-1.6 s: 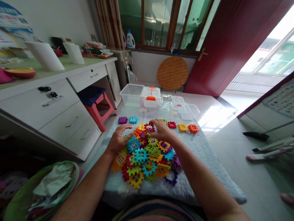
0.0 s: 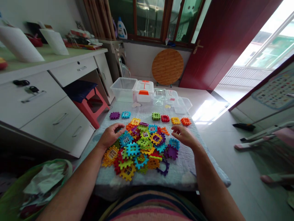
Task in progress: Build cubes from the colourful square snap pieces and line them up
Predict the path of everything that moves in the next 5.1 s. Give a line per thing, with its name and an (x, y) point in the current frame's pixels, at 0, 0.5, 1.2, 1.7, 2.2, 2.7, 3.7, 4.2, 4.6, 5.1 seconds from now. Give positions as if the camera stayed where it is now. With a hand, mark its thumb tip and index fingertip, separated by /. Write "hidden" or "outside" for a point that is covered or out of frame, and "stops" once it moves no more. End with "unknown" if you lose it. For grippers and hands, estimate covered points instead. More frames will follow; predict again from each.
yellow square snap piece: hidden hidden hidden hidden hidden hidden (153, 137) (154, 136) (154, 137) (160, 134)
left hand: (126, 130)/(125, 127) (123, 126)/(122, 125) (139, 166)/(142, 150) (135, 154)/(136, 145) (130, 144)/(130, 135) (128, 125)/(129, 123) (123, 125)/(123, 122) (122, 125)/(123, 122) (123, 125)/(123, 122) (125, 127)/(125, 123)
right hand: (173, 133)/(171, 131) (174, 139)/(173, 134) (152, 158)/(153, 151) (162, 139)/(164, 140) (158, 146)/(157, 137) (153, 142)/(149, 140) (161, 138)/(160, 139) (157, 137)/(155, 132) (159, 139)/(157, 135) (164, 135)/(163, 132)

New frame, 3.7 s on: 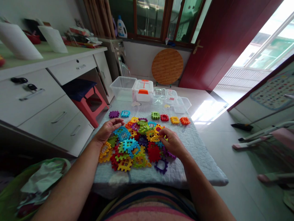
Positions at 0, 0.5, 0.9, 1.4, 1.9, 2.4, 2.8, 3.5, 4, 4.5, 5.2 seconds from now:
yellow square snap piece: (153, 136) (153, 135) (154, 135) (160, 133) (162, 130) (164, 133) (164, 129) (165, 132) (165, 132) (164, 132) (177, 117)
yellow piece with white window: hidden hidden hidden hidden (153, 137) (155, 141) (155, 141) (174, 142) stops
right hand: (161, 137)/(159, 137) (157, 136)/(154, 131) (158, 137)/(157, 134) (163, 133)/(162, 131) (159, 137)/(158, 135) (166, 131)/(166, 128) (156, 145)/(154, 140) (169, 126)/(166, 126) (164, 138)/(162, 128) (162, 137)/(160, 126) (177, 122)/(174, 111)

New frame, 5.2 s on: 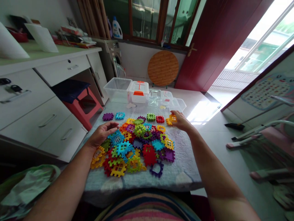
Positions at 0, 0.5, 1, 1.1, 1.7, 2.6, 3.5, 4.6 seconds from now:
left hand: (118, 128)/(118, 125) (118, 128)/(118, 124) (118, 129)/(118, 125) (118, 129)/(118, 125) (125, 126)/(126, 124) (140, 124)/(141, 123) (130, 127)/(131, 124) (143, 132)/(145, 130)
right hand: (172, 123)/(169, 113) (171, 126)/(167, 114) (171, 125)/(166, 114) (171, 125)/(166, 114) (167, 130)/(165, 125) (169, 130)/(167, 130) stops

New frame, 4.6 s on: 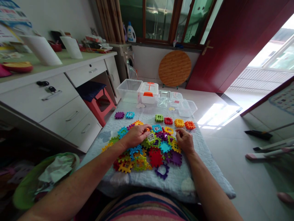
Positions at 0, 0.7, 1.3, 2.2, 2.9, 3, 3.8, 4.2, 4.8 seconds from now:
green piece with white window: (151, 138) (152, 136) (153, 136) (151, 118) stops
left hand: (150, 133)/(152, 131) (152, 139)/(152, 133) (152, 141)/(156, 130) (148, 122)/(153, 113) (148, 122)/(154, 113) (148, 122)/(154, 113) (132, 132)/(134, 126) (132, 131)/(134, 127) (134, 136)/(136, 129)

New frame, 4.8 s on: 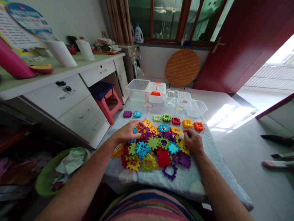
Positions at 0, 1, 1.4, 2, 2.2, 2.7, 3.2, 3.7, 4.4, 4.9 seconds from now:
purple square snap piece: (146, 136) (148, 133) (145, 132) (143, 128) (143, 128) (144, 128) (128, 109) (129, 111) stops
left hand: (142, 135)/(144, 128) (150, 139)/(153, 133) (149, 126)/(147, 124) (142, 135)/(145, 127) (141, 135)/(146, 128) (141, 134)/(144, 131) (129, 114)/(131, 108) (126, 117)/(130, 111) (128, 117)/(132, 106) (148, 127)/(152, 120)

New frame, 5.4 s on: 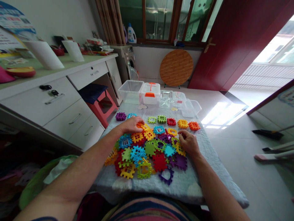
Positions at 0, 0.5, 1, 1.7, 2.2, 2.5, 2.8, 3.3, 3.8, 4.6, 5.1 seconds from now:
yellow piece with white window: (181, 149) (181, 149) (181, 149) (181, 149) (181, 149) (181, 149) (181, 149) (181, 149) (181, 149) (182, 146) (187, 142)
orange solid square piece: (140, 125) (141, 129) (142, 130) (137, 131) stops
left hand: (141, 130)/(143, 126) (145, 135)/(145, 129) (143, 134)/(144, 134) (157, 133)/(159, 131) (149, 136)/(150, 132) (142, 131)/(141, 127) (132, 131)/(131, 129) (128, 130)/(127, 128) stops
right hand: (180, 135)/(177, 136) (180, 135)/(177, 136) (179, 135)/(177, 135) (175, 137)/(174, 133) (157, 147)/(160, 136) (178, 134)/(175, 130) (176, 136)/(173, 134) (183, 134)/(182, 131) (180, 140)/(180, 133) (185, 150)/(183, 148) (186, 143)/(187, 137)

